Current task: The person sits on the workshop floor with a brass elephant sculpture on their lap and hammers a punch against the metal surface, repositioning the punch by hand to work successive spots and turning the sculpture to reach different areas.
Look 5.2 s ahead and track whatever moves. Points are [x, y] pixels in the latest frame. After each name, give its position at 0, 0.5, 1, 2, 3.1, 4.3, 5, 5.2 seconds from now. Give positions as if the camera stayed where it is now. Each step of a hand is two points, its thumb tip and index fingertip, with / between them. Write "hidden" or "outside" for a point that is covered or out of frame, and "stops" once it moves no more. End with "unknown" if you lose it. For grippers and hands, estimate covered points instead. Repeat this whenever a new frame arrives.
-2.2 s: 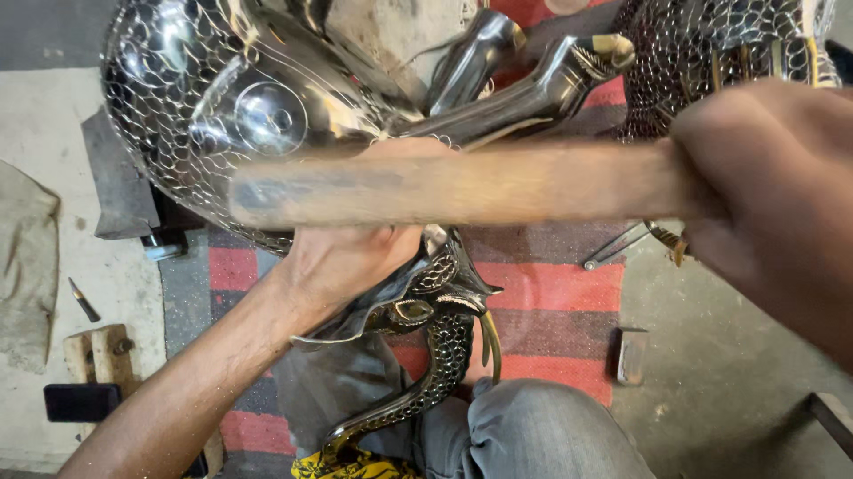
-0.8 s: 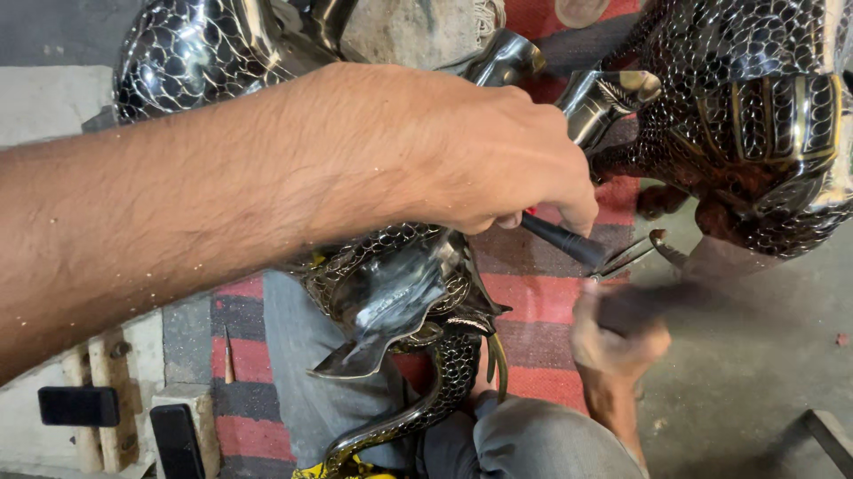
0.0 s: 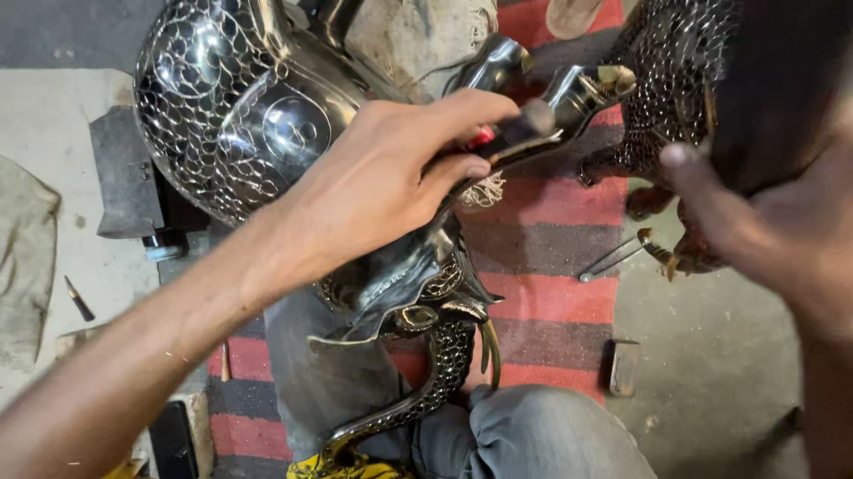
flat wooden mallet stick: [780, 93] [788, 96] [631, 116] [621, 165] [625, 159] outside [710, 54] [678, 134]
black steel punch with brass band: [513, 130] [479, 174] [489, 82] [495, 86] [480, 92] [460, 48] [496, 92] [481, 114]
left hand: [481, 167]/[506, 113] [486, 206]/[480, 154] [452, 108]/[489, 62] [427, 80]/[496, 76] [442, 86]/[495, 76] [453, 89]/[451, 44] [456, 108]/[500, 73] [446, 115]/[487, 97]
right hand: [670, 161]/[720, 147] [691, 145]/[696, 102] [559, 165]/[585, 150] [567, 170]/[590, 161] [568, 177]/[579, 177] [630, 95]/[634, 53] [599, 143]/[619, 135] [570, 165]/[596, 169]

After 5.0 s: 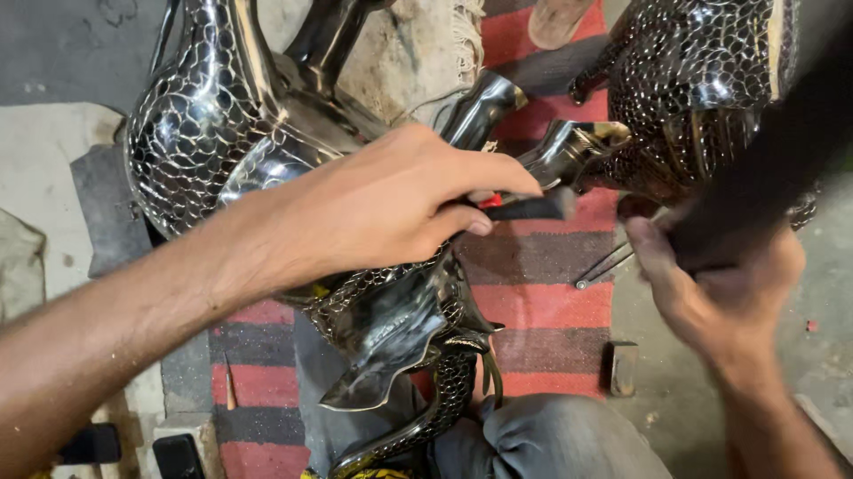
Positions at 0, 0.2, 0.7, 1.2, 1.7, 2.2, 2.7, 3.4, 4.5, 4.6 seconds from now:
large engraved brass elephant with raised trunk: [293, 153] [293, 153] [293, 153] [293, 153] [293, 153] [293, 153] [293, 153] [293, 153] [335, 219] [332, 216]
flat wooden mallet stick: [773, 153] [754, 243] [721, 371] [731, 205] [676, 93] [527, 140] [676, 169] [545, 328] stops
black steel punch with brass band: [526, 208] [509, 230] [460, 276] [441, 181] [465, 185] [470, 213] [517, 301] outside [576, 237] [572, 258]
left hand: [480, 223]/[531, 186] [467, 227]/[516, 212] [396, 250]/[446, 263] [430, 220]/[436, 162] [463, 224]/[460, 175] [474, 243]/[456, 202] [502, 314]/[518, 294] outside outside outside
right hand: [635, 232]/[659, 226] [601, 252]/[631, 257] [545, 271]/[570, 277] [593, 252]/[614, 244] [682, 178]/[726, 137] [686, 226]/[691, 195] [716, 327]/[786, 298] [612, 361]/[637, 342] [667, 246]/[631, 215] [663, 277]/[623, 234]

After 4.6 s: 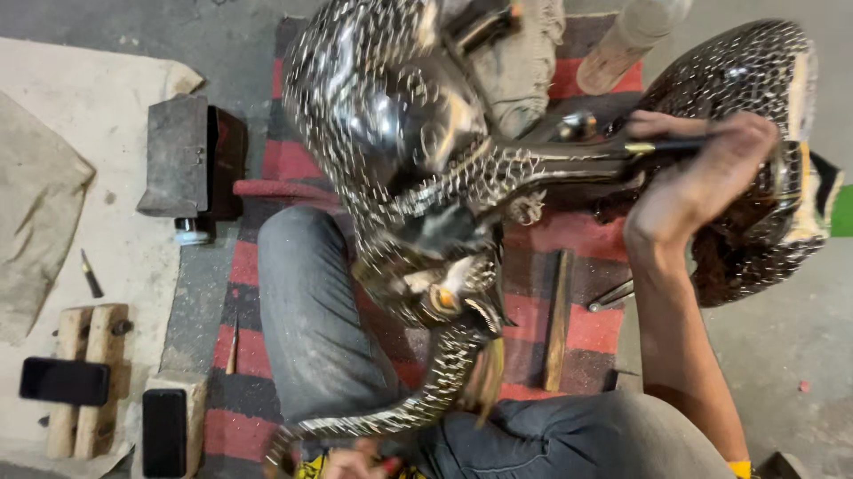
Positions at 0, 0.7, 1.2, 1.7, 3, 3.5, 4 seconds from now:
large engraved brass elephant with raised trunk: [420, 153] [384, 137] [417, 166] [413, 191] [395, 220] [394, 213] [394, 212]
black steel punch with brass band: [669, 145] [636, 230] [543, 261] [505, 208] [502, 228] [505, 238] [508, 234]
left hand: [395, 468]/[378, 456] [214, 300]/[176, 309] [126, 273]/[134, 257] [170, 284]/[174, 304] [189, 309]/[186, 325] [193, 319]/[191, 335] [201, 318]/[201, 334]
right hand: [751, 137]/[710, 133] [692, 222]/[713, 184] [514, 271]/[533, 249] [488, 218]/[509, 202] [488, 235]/[507, 224] [477, 237]/[490, 229] [476, 242]/[471, 233]

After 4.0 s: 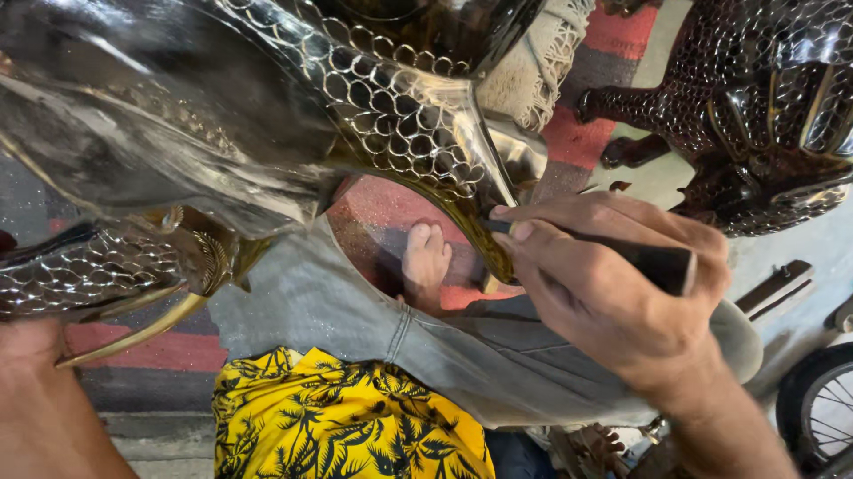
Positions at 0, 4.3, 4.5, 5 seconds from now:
large engraved brass elephant with raised trunk: [313, 67] [283, 62] [277, 53] [300, 30]
black steel punch with brass band: [593, 247] [637, 359] [632, 372] [627, 403]
right hand: [513, 232]/[524, 235] [566, 300]/[602, 324] [560, 306]/[599, 331] [575, 343]/[592, 359]

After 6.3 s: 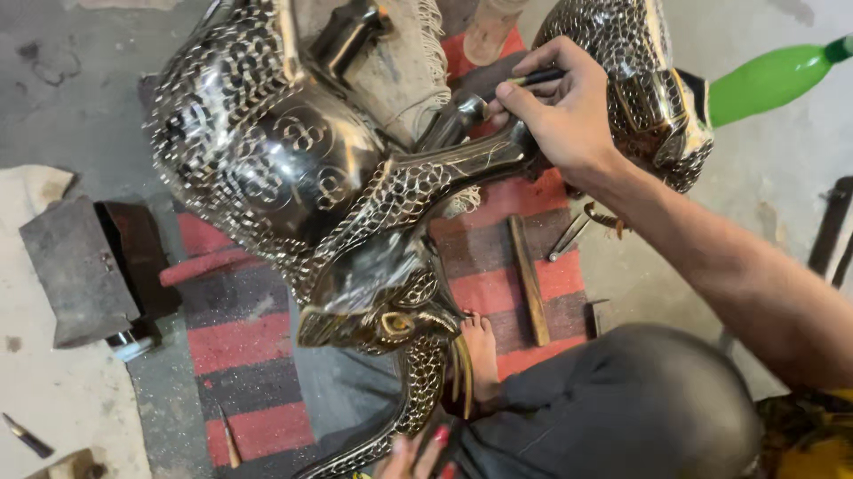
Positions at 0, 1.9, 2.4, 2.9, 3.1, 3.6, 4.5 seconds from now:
large engraved brass elephant with raised trunk: [320, 180] outside outside outside outside stops
black steel punch with brass band: [537, 79] [604, 124] [604, 89] [583, 113] [613, 124] [424, 293] [252, 62]
left hand: [393, 401]/[412, 392] outside unknown
right hand: [500, 84]/[516, 69] [544, 146]/[582, 127] [546, 120]/[589, 93] [528, 131]/[574, 103] [561, 124]/[608, 101] [509, 294]/[470, 264] [650, 292]/[639, 287]

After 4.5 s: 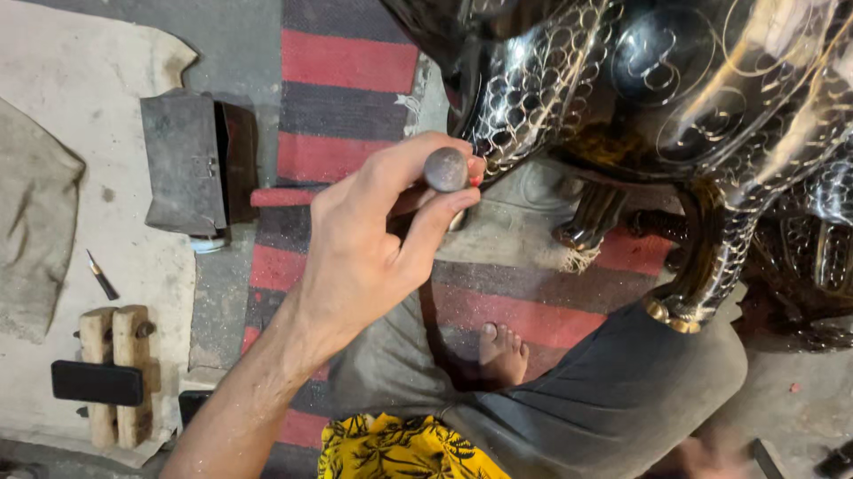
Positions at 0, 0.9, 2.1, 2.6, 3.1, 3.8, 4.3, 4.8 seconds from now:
flat wooden mallet stick: hidden [622, 169] [719, 270] [693, 221] [719, 151] [544, 122] [707, 259] [683, 304]
black steel punch with brass band: [446, 172] hidden [588, 233] [578, 232] [518, 184] [476, 192] [561, 218] [556, 242]
left hand: [468, 199]/[448, 158] [475, 214]/[487, 192] [481, 192]/[580, 191] [468, 191]/[591, 185] [489, 213]/[503, 166] [465, 209]/[461, 179] [467, 213]/[549, 194] [463, 217]/[554, 209]
right hand: [694, 435]/[684, 422] [738, 243]/[768, 236] [600, 312]/[644, 297] [596, 304]/[644, 299] [683, 223]/[719, 196] [680, 239]/[724, 210] [602, 313]/[639, 302] [571, 315]/[585, 315]

